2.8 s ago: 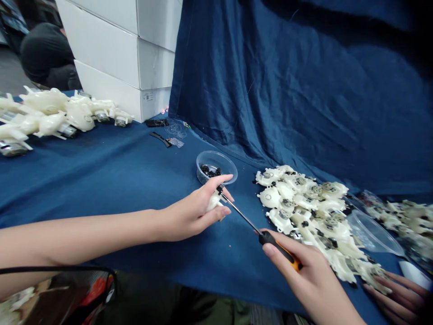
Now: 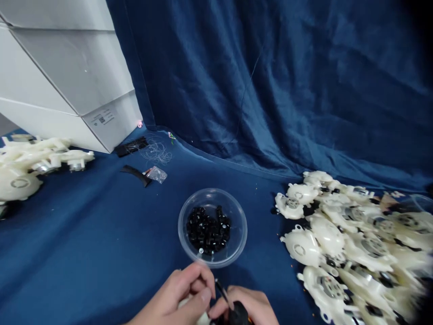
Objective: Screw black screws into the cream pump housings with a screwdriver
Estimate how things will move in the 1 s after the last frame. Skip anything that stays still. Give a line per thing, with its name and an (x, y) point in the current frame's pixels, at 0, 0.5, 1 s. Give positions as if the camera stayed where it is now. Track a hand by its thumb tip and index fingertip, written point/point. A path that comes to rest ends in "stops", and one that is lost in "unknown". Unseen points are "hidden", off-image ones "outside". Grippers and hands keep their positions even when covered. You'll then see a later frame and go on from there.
orange and black screwdriver: (237, 312) (239, 316) (242, 319)

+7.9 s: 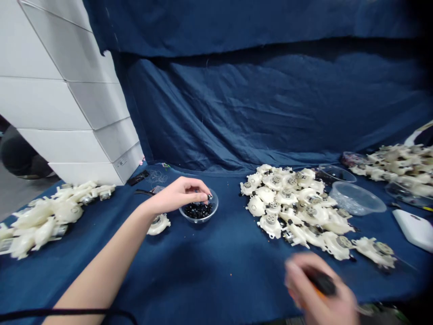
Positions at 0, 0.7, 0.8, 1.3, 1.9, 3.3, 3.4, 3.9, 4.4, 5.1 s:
orange and black screwdriver: (323, 283) (237, 213) (236, 215) (225, 220) (226, 224) (234, 236) (233, 236) (235, 237) (234, 240) (230, 214)
cream pump housing: (158, 224) (158, 224) (158, 224) (164, 234) (187, 248) (206, 251) (206, 250) (209, 251) (208, 256) (196, 233)
small black screw piece: (210, 197) (223, 209) (223, 211) hidden hidden (216, 238) (217, 239) (217, 239) (217, 239) (199, 216)
left hand: (211, 198)/(211, 198) (158, 196)/(155, 202) (159, 207)/(154, 212) (166, 238)/(168, 224) (196, 259)/(195, 243) (214, 230)/(220, 241) (215, 231)/(220, 239) (218, 233)/(221, 237) (221, 240)/(221, 245) (201, 215)/(202, 219)
right hand: (266, 255)/(266, 245) (222, 211)/(222, 213) (221, 212)/(221, 215) (214, 221)/(214, 224) (215, 228)/(212, 223) (219, 240)/(217, 237) (220, 241)/(216, 237) (221, 239)/(217, 235) (222, 240)/(217, 239) (230, 221)/(227, 207)

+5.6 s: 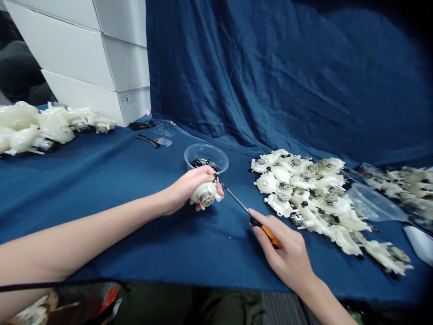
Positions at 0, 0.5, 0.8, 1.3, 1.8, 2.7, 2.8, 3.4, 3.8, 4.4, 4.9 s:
orange and black screwdriver: (256, 222) (252, 221) (252, 227) (254, 227) (259, 227) (259, 223) (263, 216) (263, 222) (260, 216) (263, 218) (259, 223)
small black screw piece: (216, 177) (217, 180) (217, 181) (216, 182) (218, 186) stops
left hand: (220, 176)/(217, 181) (223, 180)/(218, 184) (220, 180)/(216, 185) (223, 186)/(220, 186) (227, 195)/(230, 185) (228, 191)/(229, 187) (228, 191)/(230, 187) (229, 192)/(229, 189) (227, 188)/(227, 186) (228, 189)/(228, 187) (227, 193)/(226, 191)
right hand: (258, 230)/(250, 210) (256, 229)/(246, 211) (249, 234)/(244, 217) (253, 234)/(252, 217) (260, 238)/(254, 215) (259, 235)/(260, 221) (265, 232)/(263, 214) (267, 228)/(264, 218) (261, 229)/(261, 216) (264, 228)/(262, 217) (263, 231)/(257, 226)

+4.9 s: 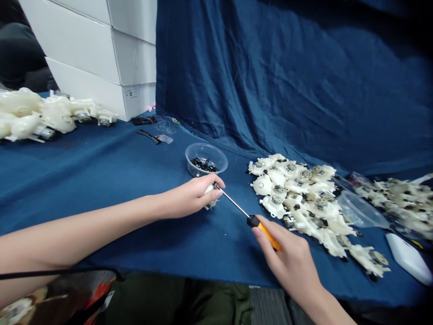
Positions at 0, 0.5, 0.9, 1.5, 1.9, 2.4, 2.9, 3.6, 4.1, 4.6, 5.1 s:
orange and black screwdriver: (254, 222) (251, 226) (254, 223) (252, 227) (251, 224) (260, 220) (256, 223) (260, 234) (262, 224) (264, 228) (290, 237)
small black screw piece: (216, 185) (216, 187) (216, 187) (217, 186) (216, 186) (218, 187) (217, 179) (219, 184) (216, 181) (218, 182) (219, 175)
left hand: (226, 192)/(225, 190) (225, 193)/(225, 191) (226, 193)/(225, 191) (225, 194)/(225, 189) (226, 192)/(226, 186) (226, 195)/(228, 187) (226, 192)/(229, 180) (224, 202)/(233, 177) (228, 197)/(229, 180) (227, 200)/(229, 183) (230, 186)/(223, 183)
right hand: (258, 230)/(252, 226) (255, 231)/(247, 227) (257, 232)/(253, 221) (254, 233)/(245, 230) (253, 233)/(252, 214) (258, 232)/(258, 221) (256, 233)/(254, 224) (262, 230)/(249, 249) (264, 235)/(263, 221) (266, 235)/(260, 229) (287, 246)/(283, 257)

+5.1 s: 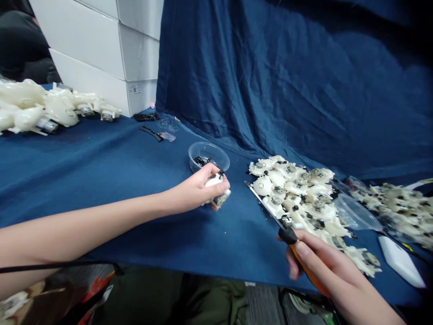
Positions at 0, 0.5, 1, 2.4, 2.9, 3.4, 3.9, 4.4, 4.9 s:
orange and black screwdriver: (288, 236) (251, 191) (248, 201) (303, 207) (357, 208) (275, 158) (232, 163) stops
cream pump housing: (217, 190) (210, 200) (209, 211) (259, 200) hidden hidden hidden hidden hidden
left hand: (232, 185)/(225, 182) (223, 172)/(227, 185) (231, 184)/(224, 197) (225, 176)/(221, 191) (228, 187)/(223, 199) (230, 201)/(222, 209) (157, 103)/(144, 123) (115, 120)/(114, 110) (104, 113)/(109, 105)
right hand: (286, 244)/(281, 254) (229, 195)/(227, 181) (224, 204)/(223, 200) (277, 197)/(273, 193) (346, 203)/(352, 206) (263, 152)/(263, 152) (230, 166)/(231, 159) (227, 166)/(226, 159) (228, 167)/(227, 159)

